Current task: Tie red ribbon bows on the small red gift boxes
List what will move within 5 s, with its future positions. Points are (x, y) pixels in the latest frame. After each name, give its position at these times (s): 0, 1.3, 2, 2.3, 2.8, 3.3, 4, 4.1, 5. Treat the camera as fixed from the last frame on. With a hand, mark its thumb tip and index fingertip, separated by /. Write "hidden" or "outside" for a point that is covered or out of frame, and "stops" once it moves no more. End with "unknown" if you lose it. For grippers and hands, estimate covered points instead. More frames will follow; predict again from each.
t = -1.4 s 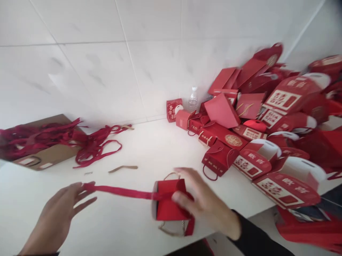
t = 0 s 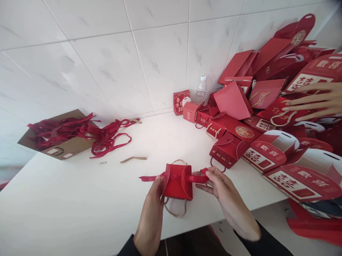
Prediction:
small red gift box with gold cord handles: (178, 182) (186, 187) (189, 188) (188, 185) (187, 186) (187, 186) (187, 185) stops
red satin ribbon: (191, 178) (177, 166) (177, 172) (183, 173) (185, 180) (186, 180) (186, 182) (186, 181) (185, 170)
left hand: (163, 174)/(172, 174) (181, 163)/(188, 171) (181, 174)/(185, 172) (180, 182)/(182, 185) (169, 181)/(175, 182) (155, 174)/(164, 172) (158, 178)/(168, 183) (160, 173)/(169, 181) (182, 175)/(182, 179)
right hand: (206, 168)/(203, 176) (189, 166)/(185, 170) (185, 167)/(187, 172) (196, 157)/(198, 163) (207, 164)/(208, 165) (200, 162)/(197, 168) (203, 167)/(200, 173) (201, 164)/(197, 171) (192, 162)/(189, 167)

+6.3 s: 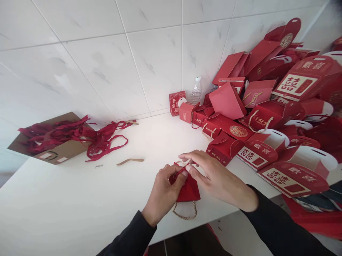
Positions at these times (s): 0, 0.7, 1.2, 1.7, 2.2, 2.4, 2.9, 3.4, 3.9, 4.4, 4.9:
red satin ribbon: (180, 170) (182, 170) (182, 170) (184, 169) (185, 169) (183, 174) (180, 167) (183, 174) (185, 181) (183, 188) (188, 176)
left hand: (187, 170)/(188, 182) (179, 164)/(182, 182) (177, 163)/(186, 175) (184, 168)/(187, 170) (185, 175)/(185, 175) (183, 180)/(185, 177) (177, 177)/(187, 174) (176, 185)/(180, 187) (175, 190)/(176, 196) (176, 191)/(179, 195) (181, 188)/(183, 181)
right hand: (189, 166)/(178, 160) (187, 165)/(187, 171) (188, 165)/(188, 172) (186, 176)/(187, 183) (189, 175)/(185, 176) (188, 173)/(175, 162) (186, 171)/(184, 181) (196, 164)/(193, 168) (199, 161)/(198, 164) (189, 180)/(186, 185) (198, 185)/(198, 187)

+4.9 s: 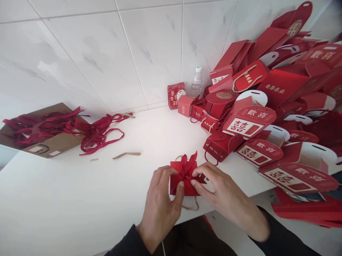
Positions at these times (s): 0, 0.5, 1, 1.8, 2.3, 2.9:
right hand: (196, 179)/(195, 181) (199, 180)/(198, 187) (193, 160)/(189, 157) (193, 168)/(188, 165) (194, 160)/(191, 159) (182, 162)/(177, 157)

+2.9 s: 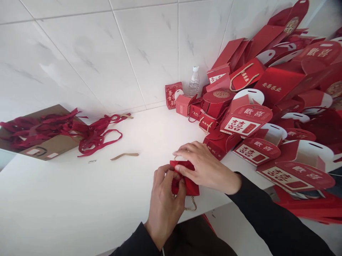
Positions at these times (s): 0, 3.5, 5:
left hand: (177, 179)/(182, 181) (108, 162)/(104, 158) (116, 151)/(113, 149)
right hand: (180, 163)/(174, 157) (191, 148)/(186, 143) (167, 187)/(163, 176)

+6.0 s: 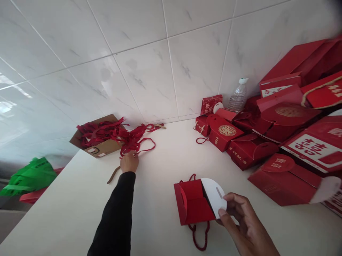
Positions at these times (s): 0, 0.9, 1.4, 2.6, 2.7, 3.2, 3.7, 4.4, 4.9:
small red gift box with red cord handles: (197, 202) (201, 207) (200, 202) (200, 211) (198, 209) (187, 206) stops
red satin ribbon: (140, 145) (280, 252) (242, 248) (220, 255) (219, 255) (201, 253) (198, 253) (197, 253) (194, 252)
left hand: (138, 150)/(135, 150) (196, 194)/(201, 189) (198, 194)/(202, 187) (187, 189)/(189, 190) (185, 192)/(182, 187) (176, 200)/(168, 190) (175, 202)/(169, 191) (165, 198)/(166, 204) (167, 199)/(168, 209)

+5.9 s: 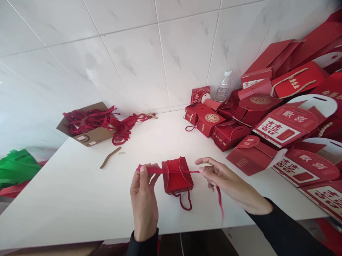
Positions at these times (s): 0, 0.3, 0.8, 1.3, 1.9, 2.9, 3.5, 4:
small red gift box with red cord handles: (177, 176) (178, 175) (182, 177) (180, 183) (181, 177) (182, 176) (189, 184) (187, 184)
red satin ribbon: (187, 172) (187, 168) (174, 157) (180, 179) (176, 170) (182, 168) (177, 164) (175, 168)
left hand: (146, 166)/(153, 168) (148, 162)/(157, 161) (178, 156)/(176, 174) (179, 163)/(185, 163) (174, 167)/(172, 172) (162, 164)/(170, 170) (182, 167)/(178, 183) (183, 168)/(183, 174)
right hand: (199, 169)/(196, 170) (197, 163)/(200, 171) (172, 151)/(162, 138) (186, 166)/(184, 169) (183, 156)/(184, 163) (200, 155)/(199, 162) (182, 164)/(173, 155) (182, 164)/(182, 166)

